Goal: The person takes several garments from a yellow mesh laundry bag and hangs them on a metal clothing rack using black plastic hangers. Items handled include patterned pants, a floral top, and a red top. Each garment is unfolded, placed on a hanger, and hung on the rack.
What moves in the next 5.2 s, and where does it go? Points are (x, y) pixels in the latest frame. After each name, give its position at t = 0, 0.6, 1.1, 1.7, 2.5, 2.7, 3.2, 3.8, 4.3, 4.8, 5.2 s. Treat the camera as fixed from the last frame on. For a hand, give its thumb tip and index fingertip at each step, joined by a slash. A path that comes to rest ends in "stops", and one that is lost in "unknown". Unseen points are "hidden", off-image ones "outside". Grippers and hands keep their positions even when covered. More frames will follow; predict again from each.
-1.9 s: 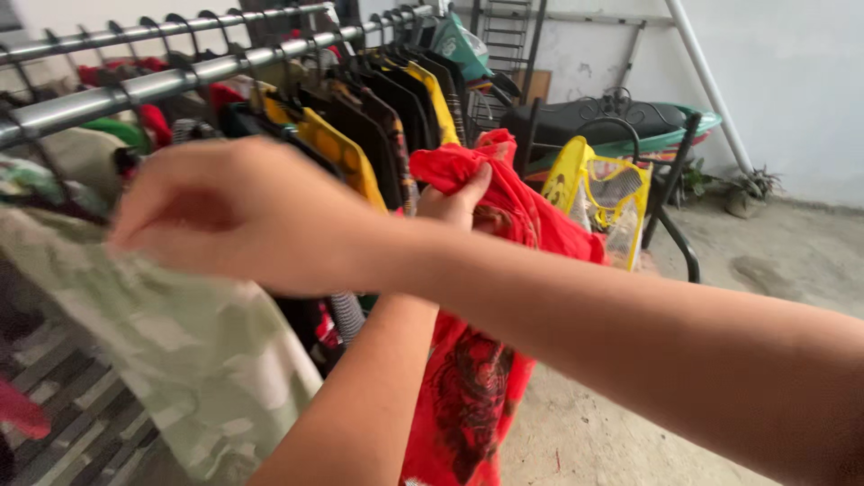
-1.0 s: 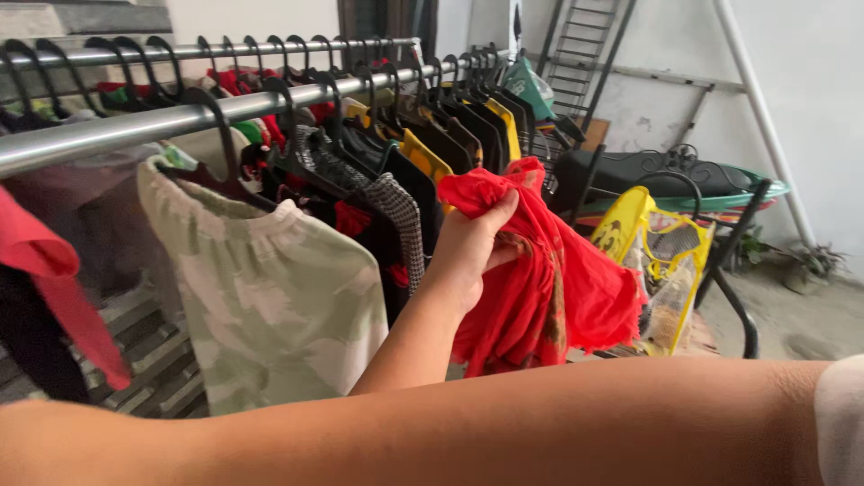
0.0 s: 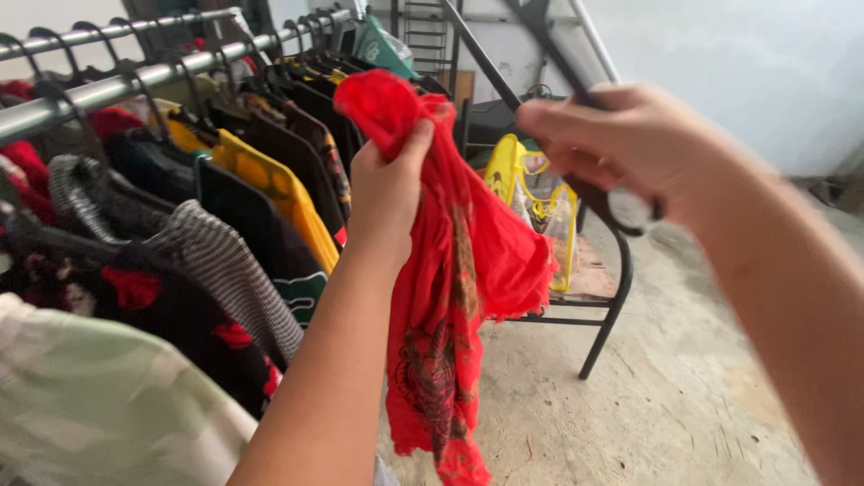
red top with black print: (452, 263) (523, 248) (543, 251) (562, 238) (598, 190) (602, 195) (491, 203) (564, 197) (567, 208) (578, 188) (585, 180)
black plastic hanger: (553, 81) (620, 70) (665, 91) (668, 118) (685, 69) (667, 82) (667, 129) (590, 121) (615, 111) (649, 95) (645, 45)
left hand: (427, 122)/(437, 113) (413, 120)/(429, 115) (384, 166)/(390, 102) (449, 90)/(476, 87) (483, 69)/(505, 76) (479, 70)/(508, 65) (472, 85)/(489, 77) (541, 90)/(552, 79) (612, 43)/(605, 32) (606, 70)/(588, 78) (595, 31)/(573, 47)
right hand: (531, 126)/(549, 155) (599, 150)/(603, 149) (661, 152)/(660, 146) (651, 152)/(649, 159) (684, 104)/(672, 106) (676, 117)/(659, 111) (712, 145)/(702, 146) (623, 133)/(618, 133) (645, 124)/(633, 122) (677, 106)/(675, 96) (624, 157)/(614, 154)

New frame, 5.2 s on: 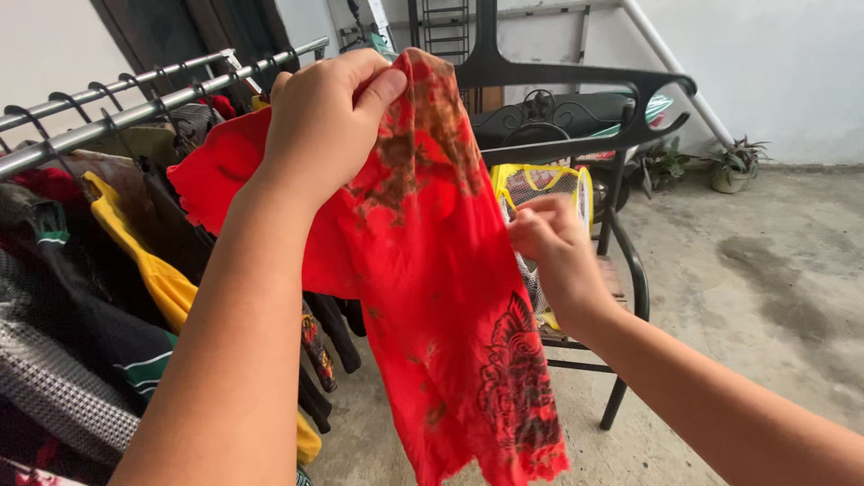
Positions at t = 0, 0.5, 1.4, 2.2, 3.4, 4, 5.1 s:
red top with black print: (425, 263) (415, 274) (410, 306) (408, 303) (452, 305) (462, 294) (416, 209)
black plastic hanger: (486, 78) (460, 90) (362, 171) (354, 137) (419, 129) (422, 133) (357, 100)
left hand: (396, 73)/(389, 91) (370, 96)/(363, 109) (291, 168)/(285, 172) (281, 155)/(285, 167) (315, 165)/(319, 166) (252, 115)/(252, 138) (284, 153)/(283, 143)
right hand: (521, 213)/(516, 207) (486, 261)/(523, 220) (565, 188)/(521, 157) (492, 125)/(507, 103) (560, 108)/(551, 97) (548, 127)/(549, 117) (400, 124)/(390, 131)

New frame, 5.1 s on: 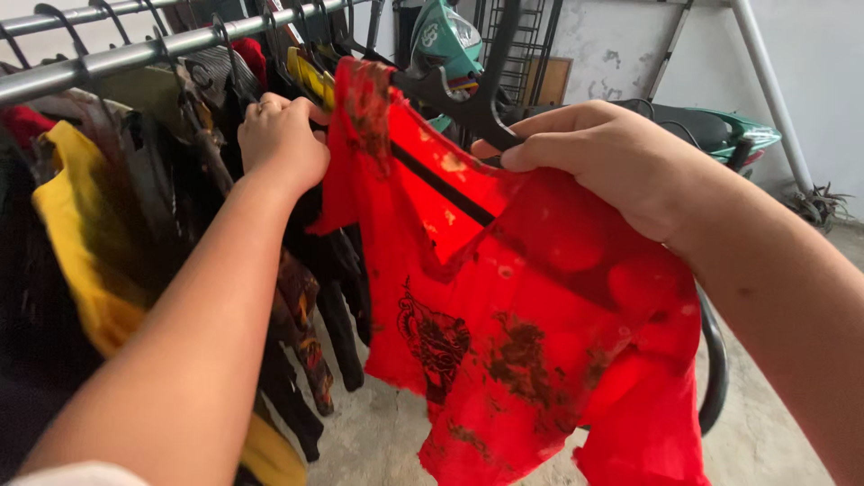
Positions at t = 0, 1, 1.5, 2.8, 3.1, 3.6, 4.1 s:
red top with black print: (513, 304) (432, 179) (348, 157) (324, 124) stops
black plastic hanger: (479, 128) (393, 77) (303, 41) (261, 52) stops
left hand: (319, 137)/(319, 124) (294, 129)/(296, 125) (307, 134)/(311, 123) (342, 148)/(341, 154) (414, 182)/(414, 189) (533, 194)/(528, 200) (596, 187)/(592, 193)
right hand: (512, 157)/(485, 158) (410, 77)/(398, 91) (314, 46)/(306, 36) (356, 128)/(363, 94) (463, 220)/(466, 223) (587, 220)/(587, 227) (594, 218)/(590, 223)

